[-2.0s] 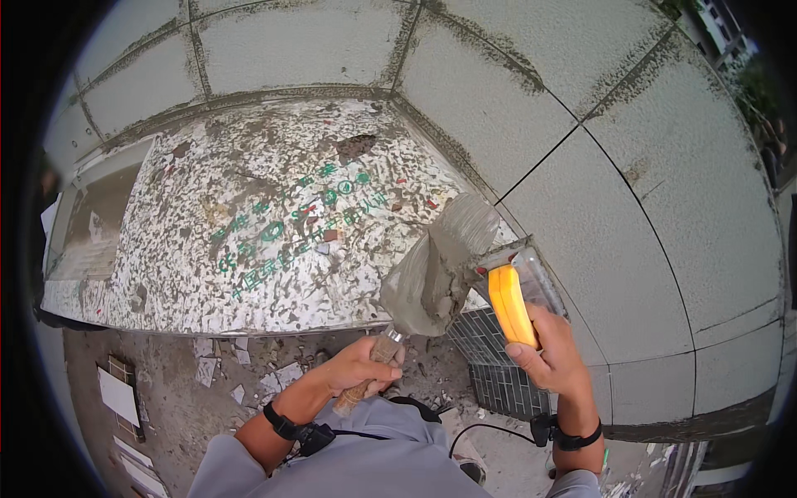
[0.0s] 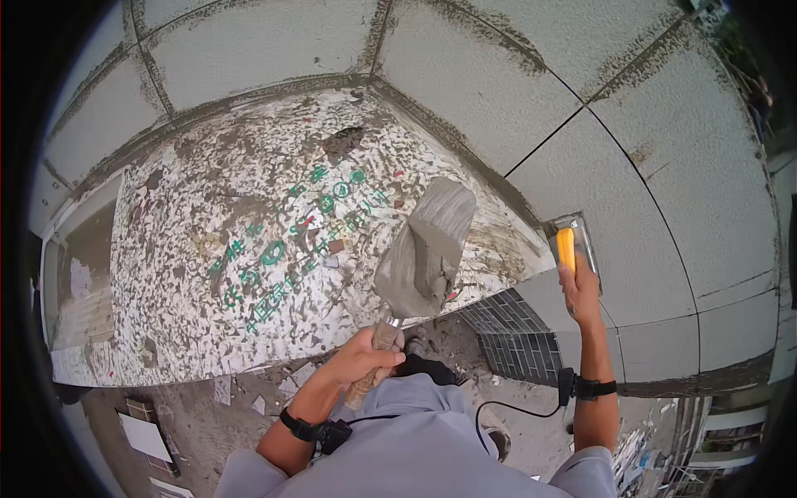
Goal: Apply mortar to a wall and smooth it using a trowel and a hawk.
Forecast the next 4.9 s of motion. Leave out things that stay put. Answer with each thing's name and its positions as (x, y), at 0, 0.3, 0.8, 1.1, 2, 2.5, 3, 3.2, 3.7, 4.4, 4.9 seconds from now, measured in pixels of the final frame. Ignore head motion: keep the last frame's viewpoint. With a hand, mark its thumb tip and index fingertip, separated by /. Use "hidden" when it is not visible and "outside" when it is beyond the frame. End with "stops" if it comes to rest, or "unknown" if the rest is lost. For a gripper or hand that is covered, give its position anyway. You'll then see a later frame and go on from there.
yellow-handled finishing trowel: (573, 253) (511, 291) (558, 241) (535, 233) (572, 305) (525, 309) (395, 257) (395, 175) (397, 86) (409, 83) (413, 83)
wooden-handled mortar trowel (hawk): (420, 261) (449, 288) (442, 293) (423, 290) (503, 305) (415, 274) (366, 280) (346, 265) (267, 293) stops
left hand: (401, 357)/(399, 346) (414, 375)/(411, 363) (416, 382)/(409, 369) (410, 381)/(403, 367) (471, 385)/(467, 377) (389, 373)/(381, 368) (341, 379)/(337, 369) (330, 370)/(326, 361) (293, 386)/(287, 375) (298, 381)/(293, 368) (288, 380)/(285, 371)
right hand: (557, 270)/(568, 266) (500, 331)/(514, 308) (539, 257)/(552, 254) (518, 245)/(532, 241) (595, 307)/(572, 310) (536, 326)/(524, 323) (395, 315)/(404, 280) (394, 216)/(411, 198) (381, 98)/(397, 90) (395, 95)/(410, 88) (399, 94)/(414, 86)

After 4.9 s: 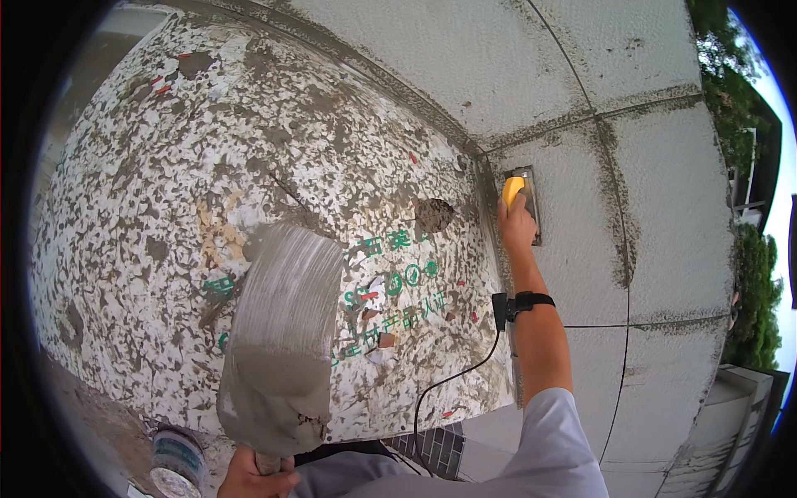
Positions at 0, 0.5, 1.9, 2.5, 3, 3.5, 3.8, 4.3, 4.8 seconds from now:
yellow-handled finishing trowel: (519, 200) (507, 175) (517, 377) (528, 423) (533, 322) (502, 187) (504, 180) (493, 175) (544, 224)
wooden-handled mortar trowel (hawk): (281, 351) (273, 355) (396, 372) (405, 352) (396, 353) (259, 342) (264, 339) (255, 339) (276, 321)
left hand: (297, 474)/(285, 456) (294, 476)/(283, 448) (354, 480)/(351, 466) (357, 466)/(354, 446) (343, 459)/(334, 445) (285, 465)/(270, 449) (289, 460)/(277, 450) (280, 459)/(270, 446) (283, 452)/(277, 434)
right hand: (501, 199)/(517, 202) (490, 174)/(509, 175) (565, 374)/(523, 377) (522, 468)/(516, 434) (515, 358)/(527, 329) (486, 189)/(497, 187) (487, 182)/(500, 180) (476, 185)/(490, 179) (521, 233)/(534, 229)

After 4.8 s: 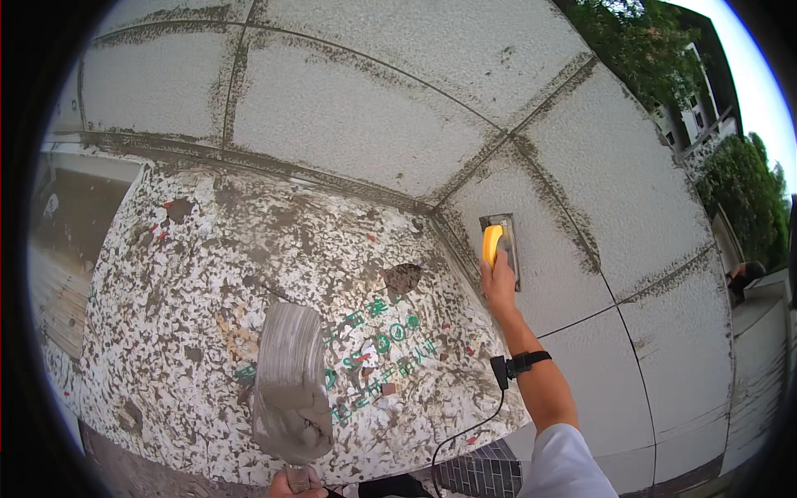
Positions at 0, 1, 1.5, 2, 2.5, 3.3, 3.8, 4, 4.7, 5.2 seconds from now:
yellow-handled finishing trowel: (498, 248) (548, 444) (508, 470) (539, 380) (516, 343) (513, 304) (504, 295) (496, 286) (481, 258) (466, 267)
wooden-handled mortar trowel (hawk): (293, 391) (423, 419) (440, 425) (421, 410) (362, 403) (363, 409) (367, 414) (361, 412) (359, 409) (313, 418)
left hand: (320, 490)/(313, 478) outside outside (400, 497)/(392, 489) (370, 496)/(359, 488) outside/(360, 492) outside/(362, 495) outside/(359, 494) outside/(358, 494) outside
right hand: (480, 264)/(492, 255) (548, 483)/(541, 452) outside/(507, 481) (518, 397)/(534, 385) (502, 355)/(516, 348) (498, 314)/(512, 309) (487, 305)/(501, 298) (479, 294)/(495, 287) (464, 267)/(479, 261) (451, 272)/(471, 268)

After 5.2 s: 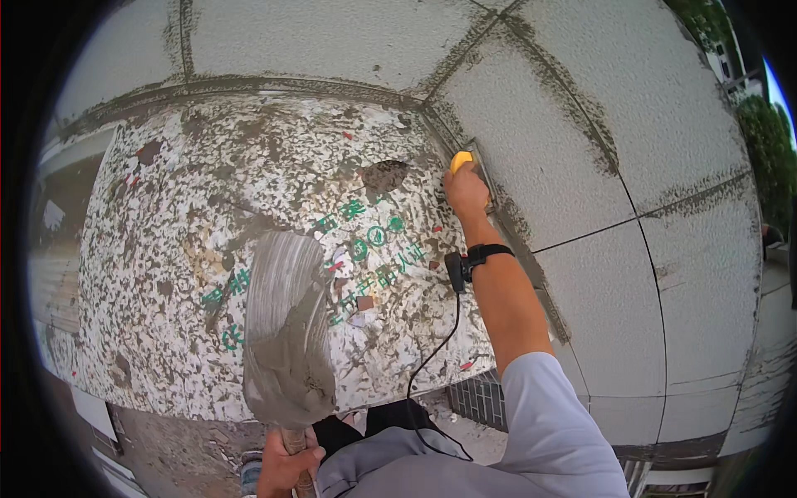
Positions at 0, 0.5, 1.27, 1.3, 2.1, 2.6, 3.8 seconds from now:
yellow-handled finishing trowel: (468, 168) (535, 266) (470, 393) (475, 391) (502, 201) (498, 164) (523, 387)
wooden-handled mortar trowel (hawk): (289, 341) (334, 334) (380, 346) (379, 344) (343, 329) (316, 331) (455, 374)
left hand: (321, 451)/(308, 436) (335, 452)/(325, 437) (355, 454)/(355, 443) (352, 453)/(351, 441) (337, 438)/(329, 423) (329, 439)/(319, 427) (405, 458)/(398, 453)
right hand: (451, 174)/(474, 170) (515, 268)/(532, 269) (499, 395)/(474, 386) (498, 399)/(477, 387) (483, 218)/(498, 206) (475, 177)/(491, 168) (558, 396)/(524, 389)

